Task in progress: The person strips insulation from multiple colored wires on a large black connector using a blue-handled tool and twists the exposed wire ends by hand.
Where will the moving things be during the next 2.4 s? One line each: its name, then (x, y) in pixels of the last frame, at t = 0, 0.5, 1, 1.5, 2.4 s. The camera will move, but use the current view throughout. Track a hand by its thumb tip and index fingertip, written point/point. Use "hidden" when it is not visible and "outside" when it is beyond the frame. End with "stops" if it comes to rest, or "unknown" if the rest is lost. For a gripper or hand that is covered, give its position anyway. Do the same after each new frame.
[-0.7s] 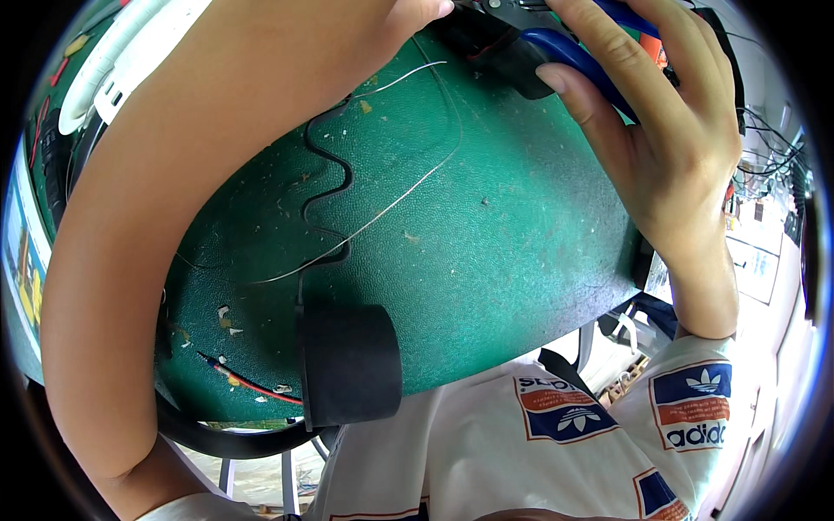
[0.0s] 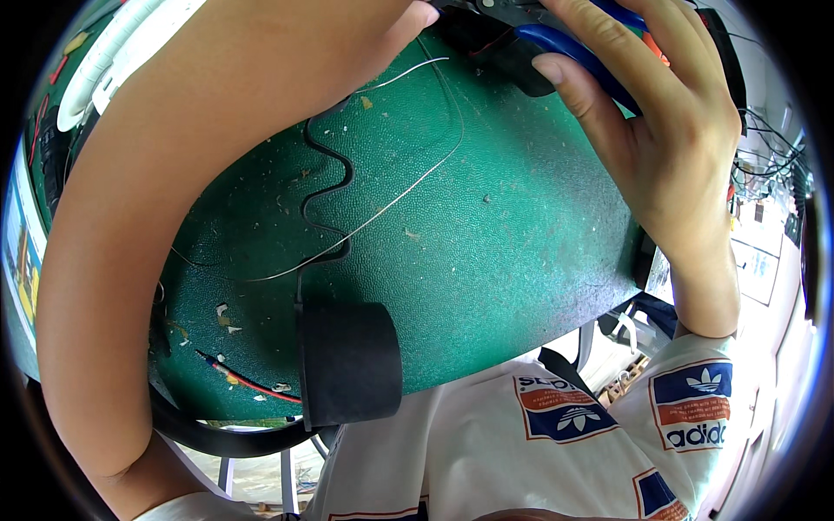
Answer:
blue-handled wire cutters: (558, 23) (556, 26) (556, 25) (573, 77) (535, 150)
left hand: outside (405, 2)/outside (423, 3)/outside (420, 7)/outside (423, 25)/(433, 16)
right hand: (560, 75)/outside (555, 73)/outside (550, 65)/outside (582, 132)/(572, 63) (487, 24)/(481, 5)

